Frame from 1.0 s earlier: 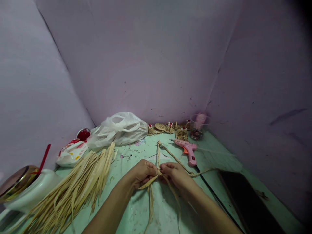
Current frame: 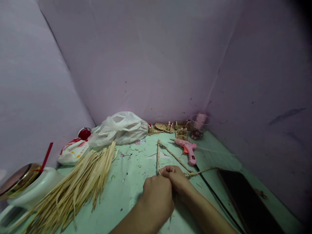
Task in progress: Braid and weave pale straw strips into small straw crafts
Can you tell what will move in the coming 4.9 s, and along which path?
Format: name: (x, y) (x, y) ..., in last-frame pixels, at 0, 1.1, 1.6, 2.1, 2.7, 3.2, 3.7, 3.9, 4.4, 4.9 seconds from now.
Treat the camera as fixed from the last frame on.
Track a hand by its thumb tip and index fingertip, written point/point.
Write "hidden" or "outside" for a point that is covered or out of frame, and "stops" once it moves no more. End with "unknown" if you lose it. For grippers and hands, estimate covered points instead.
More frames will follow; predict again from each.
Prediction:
pale straw strip: hidden hidden hidden hidden hidden (112, 145) (110, 163) (116, 161) (114, 192) (134, 176)
thin straw tie: hidden hidden hidden hidden hidden hidden hidden (102, 156) (105, 159) (108, 163)
left hand: (167, 190)/(167, 190) (159, 176)/(158, 179) (157, 174)/(157, 176) (156, 178)/(157, 180) (105, 151)/(106, 153) (117, 155)/(117, 156) (123, 147)/(123, 150) (114, 145)/(117, 147) (112, 153)/(113, 153) (127, 178)/(129, 178)
right hand: (161, 174)/(162, 176) (163, 173)/(163, 178) (161, 168)/(161, 173) (158, 173)/(160, 178) (157, 174)/(158, 177) (157, 173)/(158, 177) (158, 174)/(158, 178) (158, 174)/(158, 178) (158, 173)/(159, 177) (161, 174)/(162, 177)

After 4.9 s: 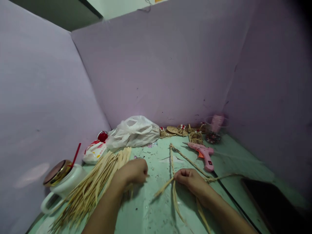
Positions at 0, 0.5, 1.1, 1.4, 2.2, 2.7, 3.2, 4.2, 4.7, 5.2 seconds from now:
braided straw cord: (173, 171) (172, 171) (171, 168) (172, 168) (172, 168) (173, 168) (172, 168) (172, 169) (171, 171) (170, 164)
pale straw strip: (147, 177) (154, 181) (162, 186) (149, 200) (183, 201) (188, 204) hidden hidden hidden hidden
left hand: (141, 179)/(142, 179) (101, 140)/(106, 139) (163, 174)/(162, 180) (166, 177)/(166, 183) (177, 178)/(171, 179) (179, 179)/(172, 178) (174, 182)/(171, 179) (172, 176)/(169, 176) (167, 181)/(168, 183) (169, 174)/(169, 179)

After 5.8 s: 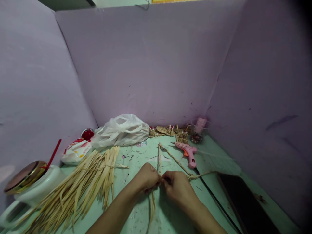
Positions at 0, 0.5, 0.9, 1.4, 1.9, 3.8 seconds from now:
left hand: (159, 182)/(159, 184) (157, 183)/(158, 184) (160, 182)/(159, 183) (158, 184)/(157, 186) (165, 201)/(165, 201) (162, 188)/(161, 191)
right hand: (165, 180)/(162, 183) (158, 190)/(155, 193) (163, 176)/(161, 179) (161, 181)/(162, 182) (160, 183)/(160, 184) (160, 187)/(164, 192)

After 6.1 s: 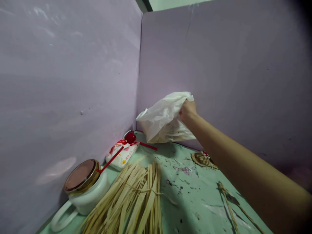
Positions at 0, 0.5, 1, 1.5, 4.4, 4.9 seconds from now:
white plastic bag: (166, 120) (163, 138) stops
thin straw tie: (153, 191) (153, 191) (153, 191) (153, 191) (164, 188) (161, 181)
right hand: (180, 98)/(177, 95) (179, 147)/(182, 135) unknown

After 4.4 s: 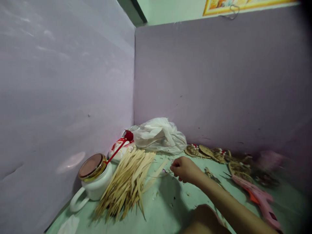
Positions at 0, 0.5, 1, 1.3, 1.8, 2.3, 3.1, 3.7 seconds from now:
braided straw cord: hidden hidden (220, 207) (226, 210) (227, 210) (226, 209) (228, 210) (229, 213)
pale straw strip: (154, 177) (156, 175) (254, 202) outside outside outside hidden hidden
right hand: (173, 165)/(172, 171) (164, 158)/(164, 161) (248, 167)/(244, 163) (246, 219)/(242, 221) outside/(236, 233) (233, 229)/outside (236, 231)/outside (229, 228)/outside

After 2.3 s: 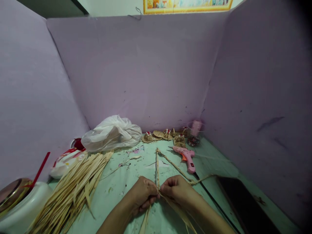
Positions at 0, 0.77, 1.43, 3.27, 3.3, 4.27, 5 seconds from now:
left hand: (157, 193)/(160, 198) (159, 192)/(157, 200) (162, 195)/(157, 201) (160, 204)/(161, 203) (161, 204)/(161, 204) (157, 196)/(156, 197) (154, 204)/(156, 212)

